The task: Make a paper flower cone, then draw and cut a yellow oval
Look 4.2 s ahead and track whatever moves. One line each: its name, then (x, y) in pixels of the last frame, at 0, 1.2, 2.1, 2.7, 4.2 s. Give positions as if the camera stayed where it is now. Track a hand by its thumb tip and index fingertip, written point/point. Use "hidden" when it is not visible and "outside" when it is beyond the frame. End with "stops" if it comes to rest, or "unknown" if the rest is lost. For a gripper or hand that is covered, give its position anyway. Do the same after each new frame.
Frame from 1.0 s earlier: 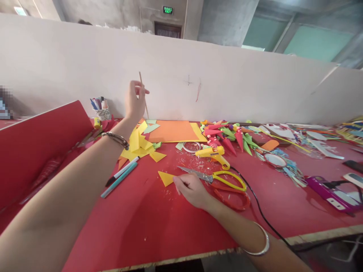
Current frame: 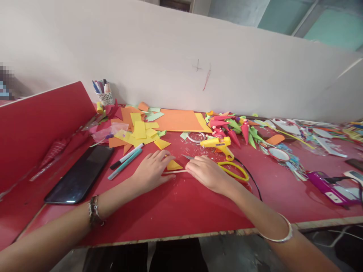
left hand: (174, 174)/(175, 160) (168, 171)/(170, 171) (170, 169)/(171, 171) (169, 169)/(170, 171) (167, 168)/(166, 173)
right hand: (188, 170)/(191, 174) (180, 172)/(177, 175) (176, 170)/(175, 172) (177, 169)/(176, 171) (174, 174)/(180, 176)

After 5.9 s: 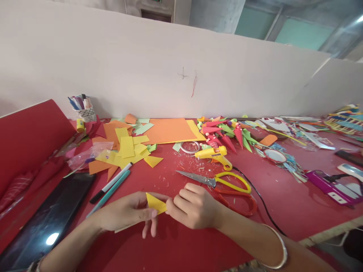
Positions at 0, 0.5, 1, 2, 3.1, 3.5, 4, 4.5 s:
thin wooden stick: (138, 223) (148, 219) hidden hidden hidden hidden hidden (164, 196)
stack of yellow paper triangles: (155, 203) (157, 207) (163, 210) (167, 204) (167, 203) (168, 205) (167, 204) (139, 182)
left hand: (161, 214)/(173, 211) (165, 203)/(158, 226) (164, 207)/(159, 212) (166, 204)/(157, 211) (157, 199)/(156, 209) (159, 196)/(165, 194) (152, 194)/(156, 196) (132, 180)/(138, 169)
right hand: (171, 206)/(172, 203) (171, 204)/(171, 203) (168, 207)/(175, 207) (171, 204)/(178, 207) (170, 205)/(178, 208) (170, 206)/(179, 222) (174, 205)/(176, 220) (184, 202)/(191, 212)

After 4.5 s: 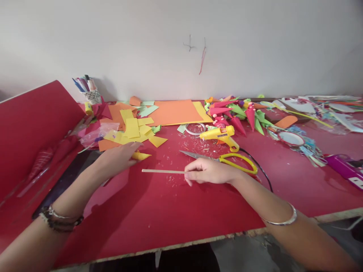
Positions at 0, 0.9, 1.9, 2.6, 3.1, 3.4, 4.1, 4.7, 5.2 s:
thin wooden stick: (166, 172) (160, 182) (159, 170) (159, 173) (158, 171) (160, 170) (167, 170) hidden hidden
stack of yellow paper triangles: (158, 141) (158, 141) (165, 157) (151, 143) (162, 160) (162, 161) (164, 161) (168, 166) (167, 163)
left hand: (138, 157)/(143, 148) (162, 126)/(162, 136) (168, 152)/(160, 156) (154, 136)/(148, 140) (170, 162)/(169, 168) (170, 163)/(163, 175) (172, 166)/(164, 175) (175, 173)/(176, 178) (174, 166)/(171, 176)
right hand: (185, 177)/(192, 187) (182, 186)/(185, 197) (181, 163)/(181, 166) (181, 167)/(175, 160) (180, 167)/(176, 159) (182, 165)/(176, 157) (179, 167)/(173, 159) (178, 169)/(184, 174) (179, 166)/(180, 167)

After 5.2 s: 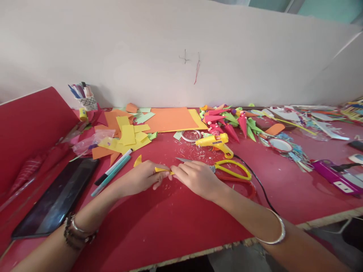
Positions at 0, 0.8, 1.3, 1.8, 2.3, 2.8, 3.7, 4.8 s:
stack of yellow paper triangles: (163, 171) (175, 178) (165, 175) (169, 172) (170, 171) (173, 173) (171, 172) (155, 178)
left hand: (170, 174)/(167, 184) (167, 178)/(167, 181) (167, 178)/(163, 189) (172, 174)/(163, 178) (168, 168)/(167, 176) (168, 173)/(170, 173) unknown
right hand: (175, 174)/(176, 175) (179, 178)/(188, 187) (175, 175)/(178, 179) (176, 174)/(182, 178) (176, 173)/(182, 177) (177, 174)/(184, 185) (176, 174)/(182, 176) (173, 189)/(169, 191)

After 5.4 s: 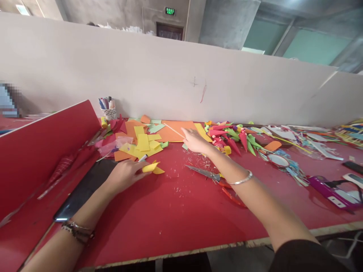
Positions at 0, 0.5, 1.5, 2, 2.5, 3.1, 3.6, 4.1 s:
stack of yellow paper triangles: (150, 168) (168, 172) (175, 167) stops
left hand: (150, 171)/(149, 166) (169, 182)/(166, 188) (178, 178)/(179, 183) (172, 178)/(177, 171) (170, 173)/(174, 180) (172, 174)/(170, 185) (169, 174)/(172, 168) (173, 177)/(175, 179)
right hand: (185, 140)/(180, 133) (173, 176)/(167, 169) (182, 177)/(180, 178) (183, 175)/(181, 175) (183, 176)/(183, 177) (182, 178)/(177, 180) (179, 181)/(180, 184) (178, 183)/(182, 187)

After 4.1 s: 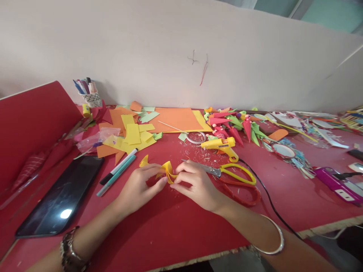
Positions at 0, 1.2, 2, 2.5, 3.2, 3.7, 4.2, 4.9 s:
stack of yellow paper triangles: (144, 161) (144, 161) (144, 161) (158, 165) (172, 177) (166, 179) (168, 181) (164, 178)
stack of yellow paper triangles: (168, 172) (167, 176) (171, 164) stops
left hand: (165, 178)/(169, 178) (161, 171)/(165, 172) (148, 167)/(150, 153) (149, 166)/(155, 150) (151, 184)/(176, 193) (153, 176)/(157, 157) (163, 179)/(172, 178) (164, 176)/(171, 174)
right hand: (171, 185)/(176, 188) (171, 186)/(172, 182) (182, 167)/(180, 163) (182, 167)/(178, 169) (177, 175)/(175, 184) (173, 181)/(173, 187) stops

